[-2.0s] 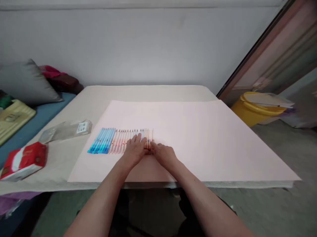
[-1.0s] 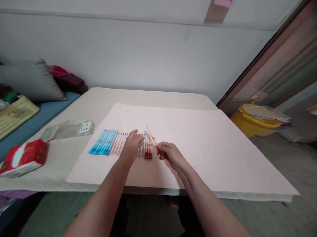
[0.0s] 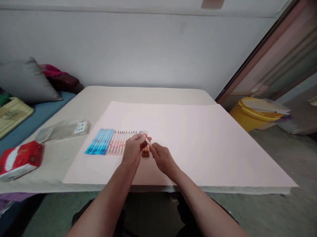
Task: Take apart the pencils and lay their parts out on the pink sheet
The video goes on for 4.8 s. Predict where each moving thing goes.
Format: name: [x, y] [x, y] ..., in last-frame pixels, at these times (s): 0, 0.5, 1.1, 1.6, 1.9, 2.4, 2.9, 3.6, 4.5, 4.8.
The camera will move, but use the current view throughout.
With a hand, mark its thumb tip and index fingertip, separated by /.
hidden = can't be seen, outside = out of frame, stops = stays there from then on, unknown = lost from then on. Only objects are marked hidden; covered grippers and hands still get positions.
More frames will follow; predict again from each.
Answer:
peach pencil barrel with brown end: [152, 146] [154, 145] [151, 146] [151, 145] [151, 145] [150, 145] [152, 146] [161, 149] [169, 146] [166, 145]
thin white refill with dark tip: hidden hidden hidden hidden hidden hidden hidden [144, 140] [154, 142] [154, 139]
pale translucent pencil front section: hidden hidden hidden hidden hidden hidden [143, 137] [135, 137] [135, 137] [147, 141]
left hand: [147, 135]/[147, 137] [151, 138]/[154, 135] [150, 137]/[147, 141] [150, 138]/[147, 140] [151, 138]/[150, 136] [150, 138]/[148, 136] [149, 139]/[147, 139] [138, 134]/[134, 137] [137, 136]/[135, 137] [148, 138]/[147, 141]
right hand: [151, 146]/[153, 154] [156, 144]/[154, 151] [152, 147]/[152, 151] [151, 146]/[154, 155] [153, 147]/[155, 154] [153, 148]/[154, 153] [152, 148]/[153, 153] [159, 147]/[155, 147] [166, 147]/[165, 143] [163, 146]/[160, 142]

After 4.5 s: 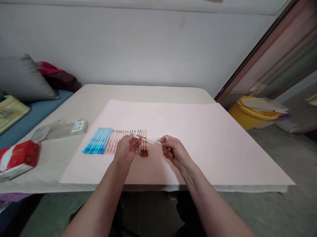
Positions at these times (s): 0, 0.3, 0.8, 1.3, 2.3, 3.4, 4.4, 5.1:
peach pencil barrel with brown end: [167, 145] [165, 144] [160, 145] [159, 145] [162, 145] [158, 147] [183, 114] [186, 109]
thin white refill with dark tip: [153, 141] [152, 138] [150, 140] [150, 141] [153, 144] [154, 145] [181, 117] [183, 112]
pale translucent pencil front section: [134, 136] [145, 140] [148, 142] [149, 144] [154, 149] hidden hidden hidden
left hand: [135, 135]/[133, 136] [147, 137]/[146, 140] [151, 142]/[150, 142] [153, 144]/[152, 144] [156, 146]/[156, 146] [161, 158]/[161, 149] [166, 149]/[164, 144] [169, 146]/[167, 144]
right hand: [164, 146]/[164, 142] [161, 145]/[159, 141] [158, 148]/[155, 147] [154, 147]/[157, 149] [161, 144]/[158, 143] [156, 149]/[155, 151] [184, 117]/[183, 119] [187, 111]/[184, 109]

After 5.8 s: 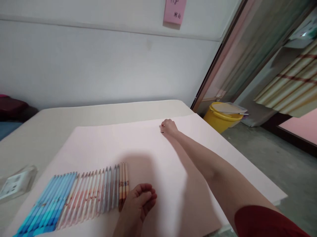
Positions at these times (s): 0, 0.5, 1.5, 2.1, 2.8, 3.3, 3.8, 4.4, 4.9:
left hand: [152, 192]/[151, 187] [149, 191]/[148, 187] [149, 190]/[148, 187] [147, 191]/[146, 187] stops

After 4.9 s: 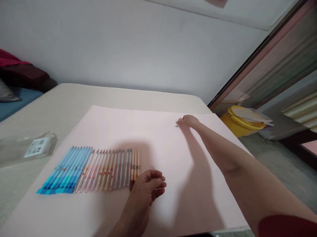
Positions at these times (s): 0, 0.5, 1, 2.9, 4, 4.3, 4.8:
left hand: [162, 178]/[161, 175] [162, 177]/[161, 174] [163, 178]/[161, 175] [161, 177]/[160, 173] [156, 179]/[154, 175] [158, 183]/[155, 178] [155, 210]/[156, 203]
right hand: [179, 122]/[182, 122] [179, 119]/[183, 119] [184, 126]/[182, 125] [178, 114]/[181, 117] [177, 130]/[177, 128] [178, 143]/[179, 137] [160, 187]/[163, 180]

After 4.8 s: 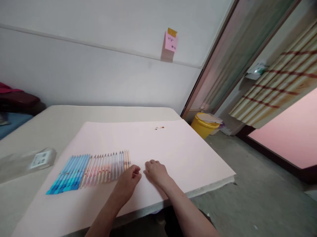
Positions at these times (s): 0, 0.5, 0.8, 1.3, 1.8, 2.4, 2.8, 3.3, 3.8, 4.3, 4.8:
peach pencil barrel with brown end: [129, 161] [129, 161] [129, 161] [136, 164] [139, 163] [135, 170] [138, 170] [140, 175] [139, 172] stops
left hand: [141, 173]/[142, 172] [128, 167]/[125, 159] [142, 178]/[137, 164] [138, 175]/[136, 165] [130, 161]/[129, 157] [128, 160]/[129, 158] [132, 160]/[133, 158] [123, 156]/[126, 154] [129, 159]/[132, 158] [132, 160]/[133, 157] [132, 160]/[132, 158]
right hand: [146, 170]/[148, 166] [150, 175]/[149, 172] [151, 174]/[151, 172] [150, 167]/[147, 167] [145, 171]/[140, 166] [142, 171]/[142, 169] [143, 162]/[138, 172] [140, 168]/[137, 177] [139, 167]/[138, 177] [137, 169]/[138, 178] [137, 171]/[138, 179]

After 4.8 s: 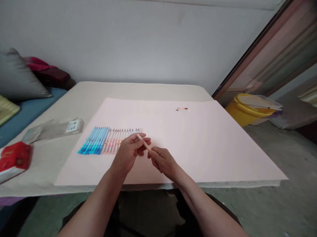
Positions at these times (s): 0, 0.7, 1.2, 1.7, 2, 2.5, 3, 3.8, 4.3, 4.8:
peach pencil barrel with brown end: [152, 151] [153, 153] [157, 155] [161, 149] [163, 146] [163, 146] [164, 146] [162, 147] stops
thin white refill with dark tip: hidden [148, 146] [146, 144] [143, 141] [148, 143] [147, 144] [147, 141] [149, 141] [149, 143] [150, 147]
pale translucent pencil front section: hidden [139, 136] [133, 134] [129, 134] [137, 134] [130, 134] [131, 136] [147, 144] [147, 145] [150, 151]
left hand: [145, 139]/[145, 137] [146, 142]/[147, 139] [141, 138]/[140, 139] [137, 136]/[136, 137] [143, 138]/[143, 138] [136, 136]/[136, 136] [135, 137]/[136, 137] [152, 147]/[152, 146] [151, 146]/[150, 143] [148, 143]/[147, 145]
right hand: [149, 150]/[150, 159] [151, 151]/[151, 158] [155, 145]/[150, 151] [157, 145]/[159, 150] [156, 149]/[159, 148] [157, 150]/[159, 148] [158, 148]/[160, 147] [156, 148]/[157, 151] stops

